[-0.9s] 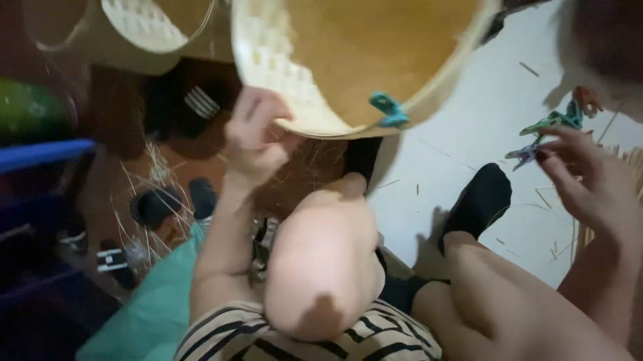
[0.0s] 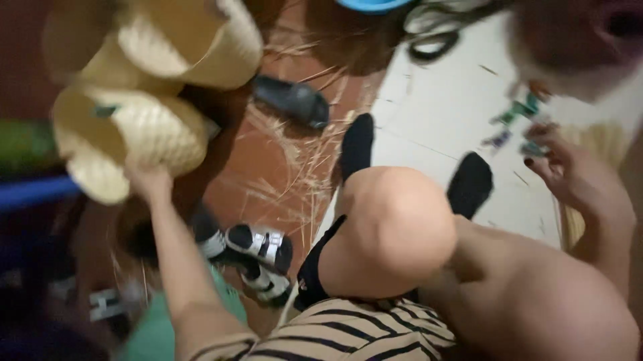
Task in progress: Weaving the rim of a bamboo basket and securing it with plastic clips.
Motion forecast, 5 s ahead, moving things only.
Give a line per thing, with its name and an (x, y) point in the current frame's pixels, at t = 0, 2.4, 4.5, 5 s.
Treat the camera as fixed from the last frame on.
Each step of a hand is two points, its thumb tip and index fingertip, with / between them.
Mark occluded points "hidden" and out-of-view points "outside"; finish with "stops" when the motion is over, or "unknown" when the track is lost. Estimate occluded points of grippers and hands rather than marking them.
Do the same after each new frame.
woven bamboo basket with teal clip: (131, 140) (170, 89) stops
woven bamboo basket without clips: hidden (547, 97) (456, 111) (448, 117)
thin bamboo strip: hidden hidden outside (492, 44)
left hand: (155, 161)/(143, 147) (383, 49)/(407, 23) (407, 63)/(445, 24) (430, 37)/(444, 26)
right hand: (534, 163)/(543, 143) (521, 191)/(519, 180) (490, 1)/outside (503, 52)/(509, 53)

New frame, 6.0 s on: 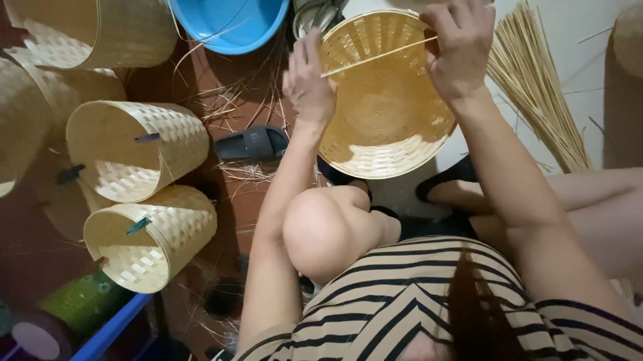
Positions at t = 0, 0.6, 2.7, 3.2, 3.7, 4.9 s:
woven bamboo basket without clips: (387, 95) (390, 97) (392, 105) (389, 106) (388, 114) (389, 121)
thin bamboo strip: (402, 48) (393, 41) (393, 26) (373, 22) (373, 25) (385, 47)
left hand: (323, 64)/(319, 31) (329, 60)/(341, 24) (324, 64)/(330, 47) (326, 65)/(329, 50) (333, 58)/(333, 51) (332, 65)/(332, 61)
right hand: (435, 37)/(430, 29) (416, 28)/(417, 16) unknown

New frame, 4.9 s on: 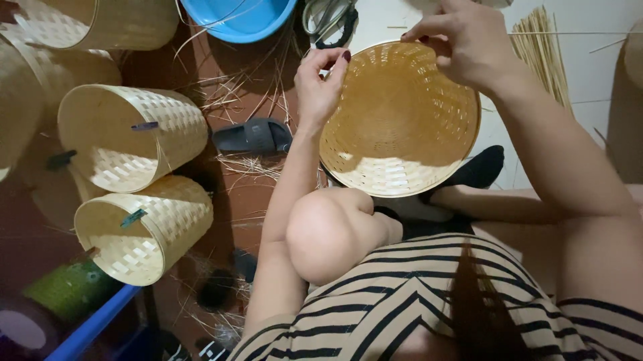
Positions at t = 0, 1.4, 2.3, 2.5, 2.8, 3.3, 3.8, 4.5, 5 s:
thin bamboo strip: (402, 40) (391, 59) (400, 48) (398, 45) (391, 33) (379, 34) (379, 35) (381, 37) (376, 34)
left hand: (344, 55)/(344, 51) (333, 75)/(341, 51) (336, 70)/(336, 55) (336, 71)/(335, 55) (332, 74)/(331, 59) (331, 73)/(334, 48) stops
right hand: (430, 45)/(416, 40) (418, 35)/(414, 39) (417, 36)/(416, 39) (416, 36)/(415, 38) (416, 27)/(408, 18) (421, 27)/(402, 23) (418, 24)/(404, 23) (424, 32)/(402, 20) (415, 22)/(393, 18)

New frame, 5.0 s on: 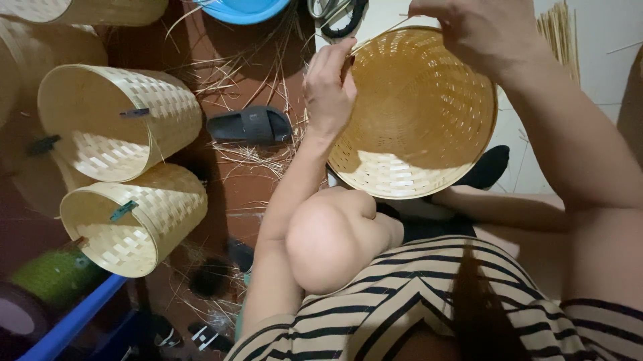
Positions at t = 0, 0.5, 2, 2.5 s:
thin bamboo strip: (397, 24) (399, 27) (417, 24) (412, 29)
left hand: (347, 65)/(352, 38) (350, 66)/(360, 35) (359, 66)/(369, 42) (354, 61)/(366, 39)
right hand: (440, 13)/(417, 7) (438, 33)/(426, 9) (436, 37)/(432, 26) (442, 35)/(431, 33)

